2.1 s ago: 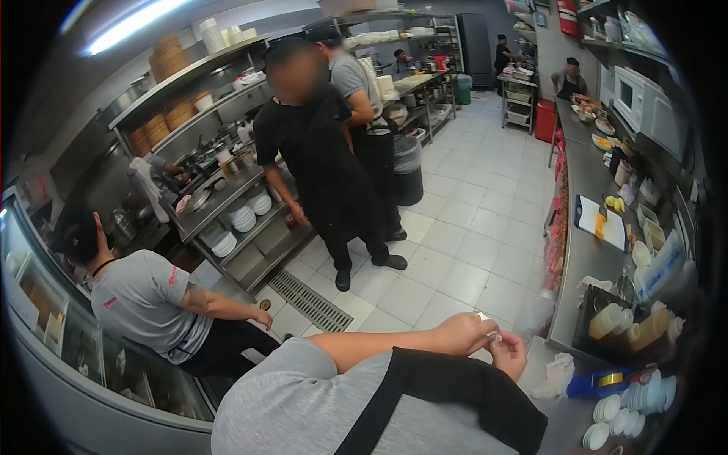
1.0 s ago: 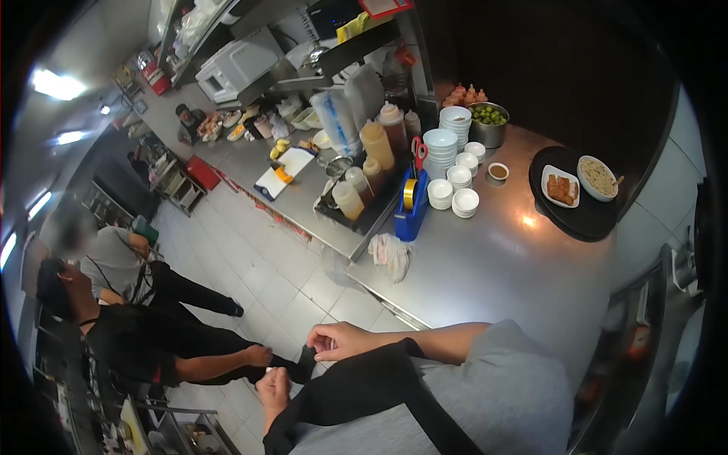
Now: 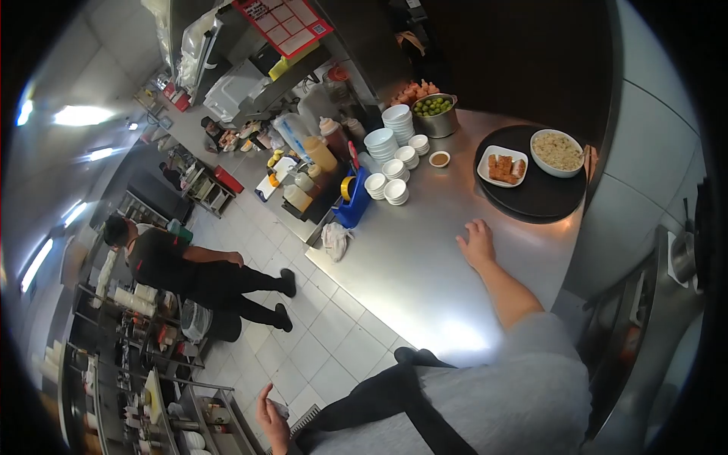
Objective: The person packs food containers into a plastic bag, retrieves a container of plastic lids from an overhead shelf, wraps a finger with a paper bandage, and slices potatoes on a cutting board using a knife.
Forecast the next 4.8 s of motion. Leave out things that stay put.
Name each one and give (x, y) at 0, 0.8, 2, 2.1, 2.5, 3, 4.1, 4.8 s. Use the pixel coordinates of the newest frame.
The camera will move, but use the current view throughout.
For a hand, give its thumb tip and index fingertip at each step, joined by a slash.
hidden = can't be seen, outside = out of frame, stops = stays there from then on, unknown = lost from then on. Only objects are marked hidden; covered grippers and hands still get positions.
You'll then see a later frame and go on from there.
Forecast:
white paper tissue bandage: (280, 409) outside (262, 446) (256, 442) (264, 391) (202, 401) (157, 430) (150, 443)
left hand: (267, 399)/(271, 386) outside (255, 446)/(255, 433) (248, 441)/(248, 429) (269, 389)/(273, 387) (203, 393)/(209, 398) (155, 424)/(157, 425) (148, 439)/(150, 441)
right hand: (462, 240)/(469, 227) (461, 246)/(463, 236) (481, 224)/(475, 220) (481, 222)/(475, 221) (378, 257)/(383, 249) (198, 314)/(196, 314) (92, 392)/(89, 391) (58, 383)/(56, 372)

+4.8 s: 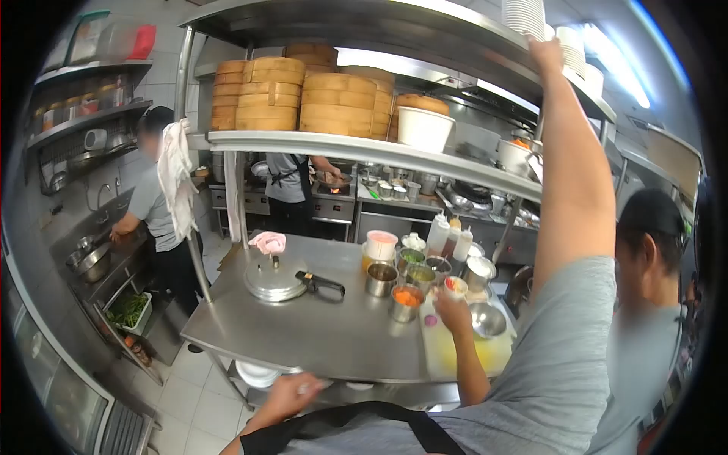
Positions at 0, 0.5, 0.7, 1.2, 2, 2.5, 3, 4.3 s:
stack of white paper bowls: (523, 17) (521, 7) (510, 9) outside (466, 1) (465, 0) outside (477, 6)
white paper tissue bandage: (303, 387) (199, 311) (203, 281) (212, 244) (191, 252) (160, 269) (159, 277) (151, 302)
left hand: (320, 388)/(313, 386) (209, 303)/(206, 313) (213, 275)/(207, 283) (229, 237)/(220, 247) (206, 242)/(199, 254) (170, 259)/(168, 269) (167, 265)/(165, 276) (159, 286)/(158, 299)
right hand: (520, 30)/(547, 39) (529, 18)/(551, 27) (537, 19)/(550, 30) (503, 9)/(515, 13) outside (454, 3)/(459, 4) outside outside

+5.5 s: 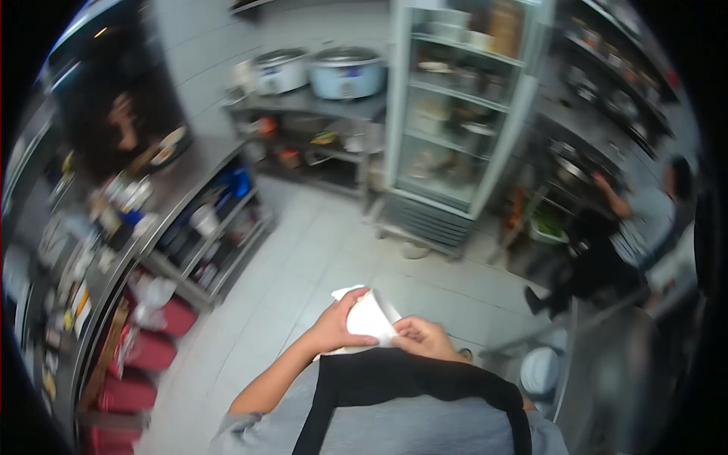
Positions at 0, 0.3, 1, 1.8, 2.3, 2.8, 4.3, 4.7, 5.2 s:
white paper bowl: (367, 318) (278, 271) (179, 212) (154, 172) hidden hidden hidden hidden hidden
white paper bowl: (388, 315) (290, 263) (194, 178) (168, 149) hidden hidden hidden hidden hidden
white paper tissue bandage: (345, 293) (246, 255) (149, 208) (118, 228) hidden hidden (595, 292) (611, 312) (626, 322)
left hand: (375, 344)/(368, 291) (278, 279)/(266, 249) (170, 200)/(155, 202) (128, 217)/(116, 229) unknown
right hand: (394, 342)/(392, 332) (296, 268)/(293, 263) (186, 178)/(177, 179) (153, 150)/(152, 151) unknown

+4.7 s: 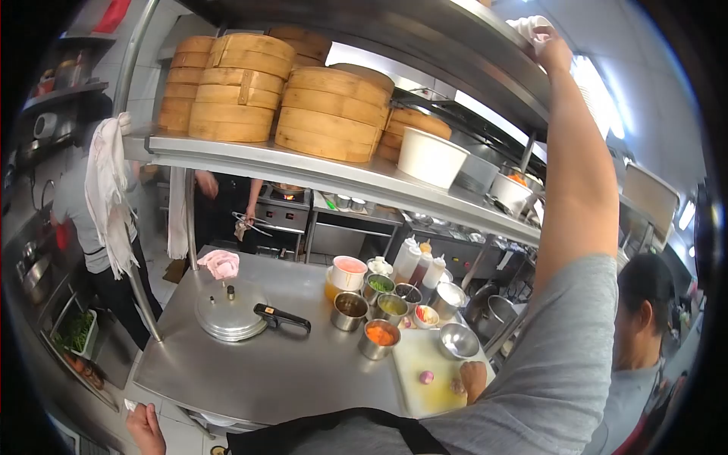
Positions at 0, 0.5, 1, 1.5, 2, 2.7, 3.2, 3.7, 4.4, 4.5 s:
white paper bowl: (539, 31) (554, 40) hidden hidden hidden hidden hidden hidden hidden hidden
white paper tissue bandage: (131, 405) (143, 376) outside outside hidden hidden hidden hidden hidden hidden
left hand: (147, 405)/(146, 421) (160, 379)/(158, 393) unknown

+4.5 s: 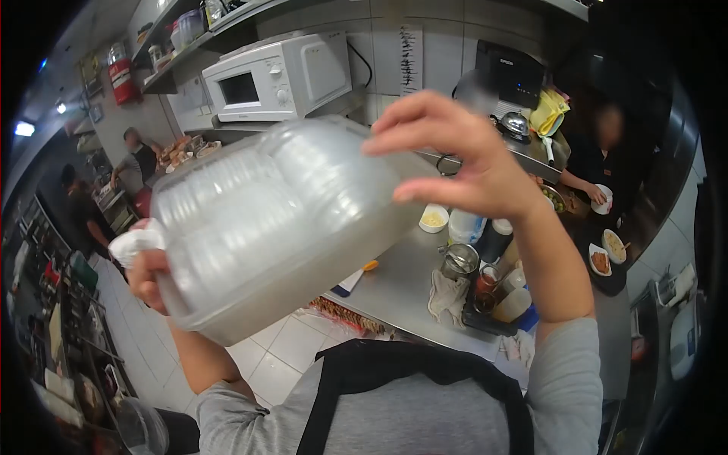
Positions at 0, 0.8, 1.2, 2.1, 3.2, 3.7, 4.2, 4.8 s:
clear plastic tub of lids: (279, 227) (312, 264) (320, 284) (259, 166) hidden hidden hidden hidden
clear round plastic lid: hidden (349, 179) (361, 186) (653, 174) (602, 165) hidden hidden hidden
white paper tissue bandage: (136, 243) (202, 303) (202, 327) (72, 180) hidden hidden hidden (415, 277)
left hand: (144, 282)/(159, 260) (225, 358)/(227, 318) (221, 388)/(228, 341) (52, 226)/(66, 192) unknown
right hand: (407, 187)/(388, 151) (359, 170)/(339, 158) (364, 172)/(357, 169) (654, 181)/(655, 181) unknown

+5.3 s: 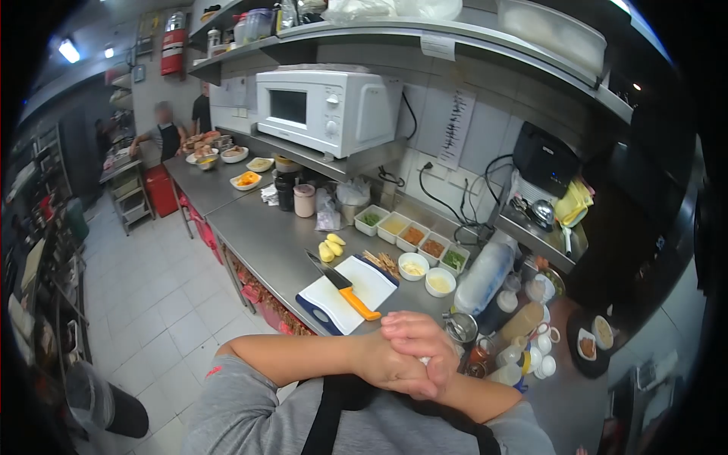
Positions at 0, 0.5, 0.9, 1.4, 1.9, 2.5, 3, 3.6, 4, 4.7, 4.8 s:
paper order ticket: (438, 47) (438, 47) (438, 47) (419, 34) (247, 187) (272, 176) hidden hidden hidden hidden hidden
white paper tissue bandage: (424, 361) (303, 337) hidden hidden hidden hidden hidden hidden hidden (151, 297) (167, 305)
left hand: (417, 392)/(410, 385) (320, 352)/(317, 352) (266, 354)/(268, 354) (207, 412)/(208, 415) (165, 350)/(164, 352) (152, 319)/(152, 324) (135, 295)/(135, 301) (144, 331)/(143, 333) (171, 387)/(172, 391) (159, 319)/(160, 309) (174, 329)/(175, 321)
right hand: (433, 361)/(396, 342) (411, 334)/(399, 339) (430, 104)/(422, 98) (421, 38)/(427, 34) (246, 191)/(251, 182) (271, 175)/(277, 171) (272, 192)/(284, 186) (169, 252)/(168, 253) (195, 296)/(191, 296) (172, 296)/(160, 279) (182, 304)/(169, 292)

